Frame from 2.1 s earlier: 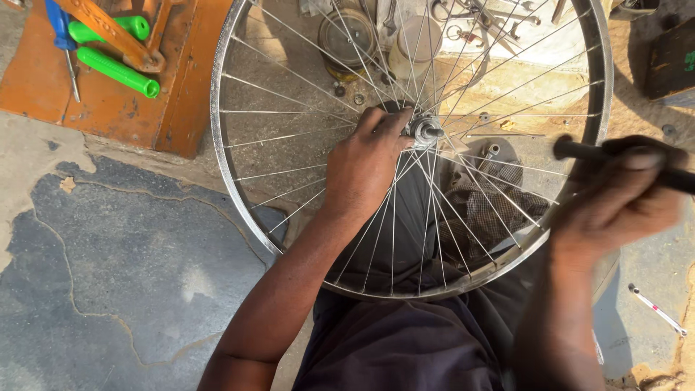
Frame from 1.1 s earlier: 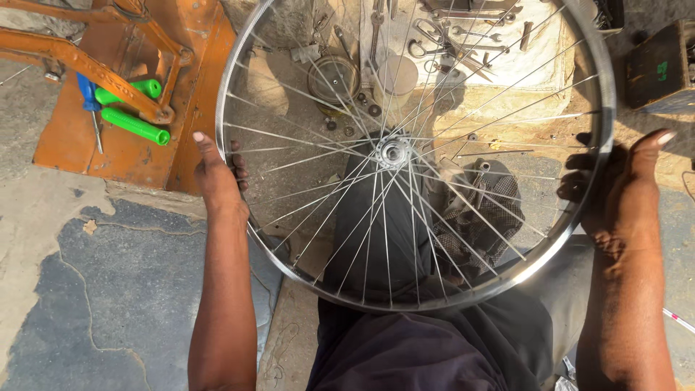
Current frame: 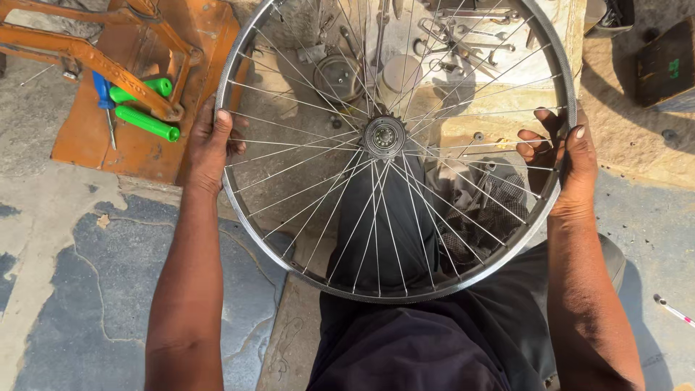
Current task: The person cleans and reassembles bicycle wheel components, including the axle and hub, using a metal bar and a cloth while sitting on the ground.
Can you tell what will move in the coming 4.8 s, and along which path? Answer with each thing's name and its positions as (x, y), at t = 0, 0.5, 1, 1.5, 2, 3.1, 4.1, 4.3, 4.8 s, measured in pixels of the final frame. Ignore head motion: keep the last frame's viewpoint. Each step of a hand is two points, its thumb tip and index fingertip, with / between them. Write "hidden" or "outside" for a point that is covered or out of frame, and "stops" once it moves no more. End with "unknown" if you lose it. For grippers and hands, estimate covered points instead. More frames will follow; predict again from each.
spoked bicycle wheel: (391, 130) (377, 133) (285, 165) (282, 163) (358, 141) (372, 150) (365, 140) stops
checkered cloth rag: (483, 206) (483, 206) (483, 206) (483, 206) (483, 206) (483, 206) (504, 228) (593, 237) (509, 226)
small metal ring nut: (596, 231) (596, 231) (596, 231) (596, 231) (621, 289) (400, 182) (585, 189) (601, 186) (629, 206)
left hand: (224, 108)/(226, 90) (289, 161)/(252, 122) (280, 207)/(245, 176) (283, 191)/(262, 159) (368, 186)/(341, 141) (379, 225)/(375, 208) (477, 218)/(481, 201) (479, 210)/(490, 194) (504, 214)/(510, 208)
right hand: (585, 127)/(564, 105) (598, 148)/(557, 132) (589, 230)/(587, 229) (558, 257)/(575, 243) (575, 281)/(590, 287) (450, 202)/(460, 193) (564, 220)/(562, 232) (690, 238)/(665, 251) (558, 224)/(570, 220)

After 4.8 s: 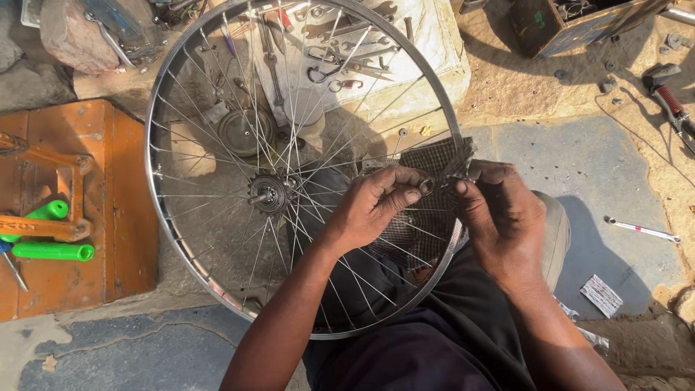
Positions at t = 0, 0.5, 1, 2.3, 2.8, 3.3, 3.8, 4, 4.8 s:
checkered cloth rag: (432, 201) (431, 205) (435, 210) (427, 215) (426, 218) (428, 217) (427, 203) stops
small metal ring nut: (426, 187) (426, 196) (421, 196) (418, 209) (416, 213) hidden hidden hidden hidden
left hand: (417, 195)/(423, 186) (422, 202)/(420, 198) (422, 206)/(420, 198) (423, 218)/(415, 213) (425, 224)/(418, 214) (425, 228)/(420, 217) stops
right hand: (458, 188)/(467, 180) (440, 211)/(439, 191) (440, 207)/(439, 200) (429, 215)/(431, 207) (427, 220)/(427, 213) (428, 223)/(430, 216) (432, 224)/(436, 209) (427, 223)/(432, 211) (432, 225)/(439, 214)

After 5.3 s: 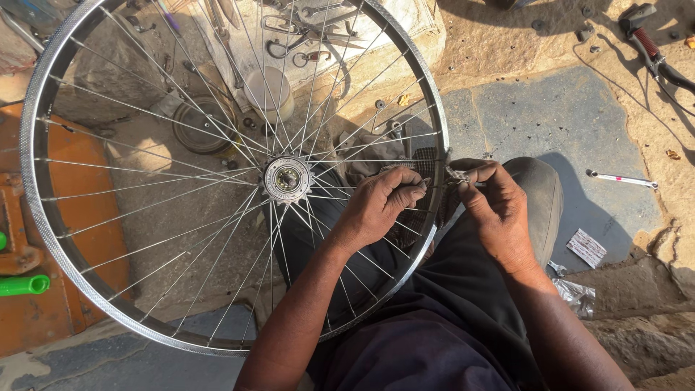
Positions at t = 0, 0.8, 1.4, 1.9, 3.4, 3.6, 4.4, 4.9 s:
checkered cloth rag: (437, 185) (425, 183) (416, 176) (419, 173) (419, 177) (423, 185) (443, 190) (439, 184)
small metal ring nut: (425, 182) (428, 192) hidden hidden (430, 195) (431, 196) (421, 189) hidden
left hand: (421, 192)/(421, 186) (425, 200)/(421, 193) (428, 203)/(422, 192) (429, 204)/(424, 192) (429, 208)/(424, 196) (429, 206)/(424, 195) (414, 189)/(418, 185) (433, 214)/(430, 209)
right hand: (461, 185)/(462, 185) (427, 199)/(428, 189) (432, 200)/(432, 182) (432, 199)/(434, 186) (432, 202)/(431, 194) (431, 201)/(432, 198) (465, 186)/(462, 181) (447, 180)/(449, 175)

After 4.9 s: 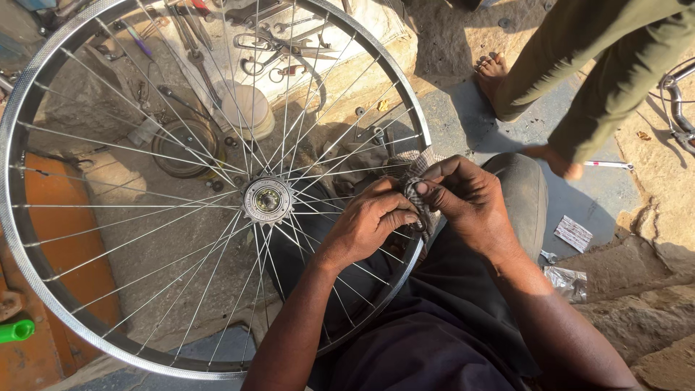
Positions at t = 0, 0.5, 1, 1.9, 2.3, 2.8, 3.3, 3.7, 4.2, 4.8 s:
checkered cloth rag: (419, 190) (435, 194) (471, 173) (449, 182) (450, 187) (445, 191) (444, 187) (440, 188) (438, 186) (437, 202)
left hand: (416, 220)/(414, 215) (412, 221)/(408, 214) (411, 209)/(406, 207) (408, 207)/(402, 201) (411, 209)/(405, 202) (416, 212)/(407, 206) stops
right hand: (426, 185)/(428, 179) (471, 156)/(471, 145) (551, 135)/(541, 136) (419, 215)/(414, 192) (420, 211)/(420, 195) (426, 219)/(423, 198) (426, 220)/(421, 194) (422, 218)/(423, 194) (422, 216)/(424, 196) (416, 212)/(417, 208)

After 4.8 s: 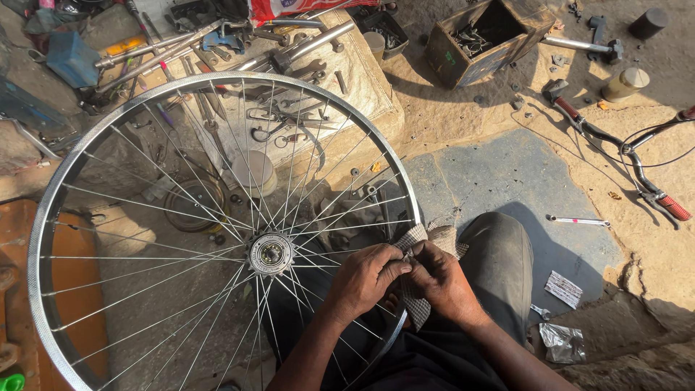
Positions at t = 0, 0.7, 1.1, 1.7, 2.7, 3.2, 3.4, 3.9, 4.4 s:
checkered cloth rag: (426, 255) (429, 235) (426, 238) (430, 239) (430, 245) (424, 254) (427, 238) (430, 242) (426, 270)
small metal ring nut: (408, 257) (406, 251) hidden hidden hidden (405, 255) (405, 256) (405, 256) (395, 251)
left hand: (409, 266)/(400, 262) (404, 260)/(396, 257) (405, 262)/(399, 260) (406, 261)/(397, 258) (408, 264)/(400, 259) (405, 265)/(400, 258) (405, 265)/(399, 258) (407, 267)/(399, 260) (393, 256)/(395, 253)
right hand: (406, 264)/(407, 261) (416, 269)/(415, 246) (412, 266)/(409, 248) (407, 269)/(411, 253) (407, 267)/(406, 255) (404, 264)/(406, 251) (409, 271)/(412, 251) (401, 264)/(406, 257) (427, 255)/(428, 253)

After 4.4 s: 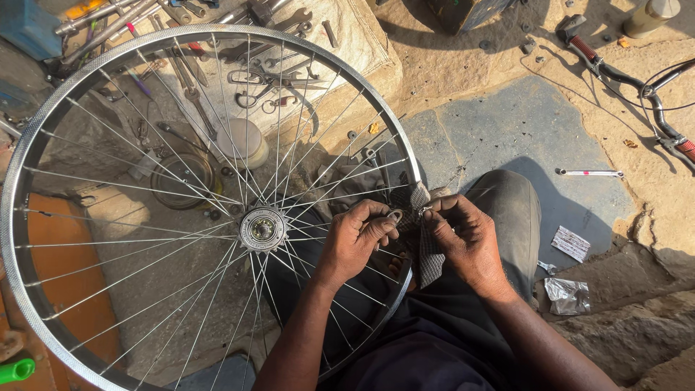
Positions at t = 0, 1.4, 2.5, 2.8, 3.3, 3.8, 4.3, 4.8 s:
checkered cloth rag: (428, 234) (425, 226) (427, 237) (428, 234) (426, 219) (426, 214) (441, 199) (437, 202)
small metal ring nut: (394, 216) (406, 225) (400, 229) (402, 227) (406, 224) (418, 221) (431, 219) (427, 225)
left hand: (393, 221)/(395, 218) (410, 237)/(401, 229) (411, 247)/(403, 236) (420, 262)/(410, 246) (413, 242)/(402, 230) (415, 246)/(412, 230) (432, 264)/(430, 227) (429, 259)/(422, 228)
right hand: (428, 218)/(429, 216) (405, 232)/(405, 224) (434, 210)/(430, 211) (422, 200)/(416, 200) (449, 229)/(456, 227) (426, 239)/(418, 231) (442, 218)/(432, 215) (430, 228)/(420, 226)

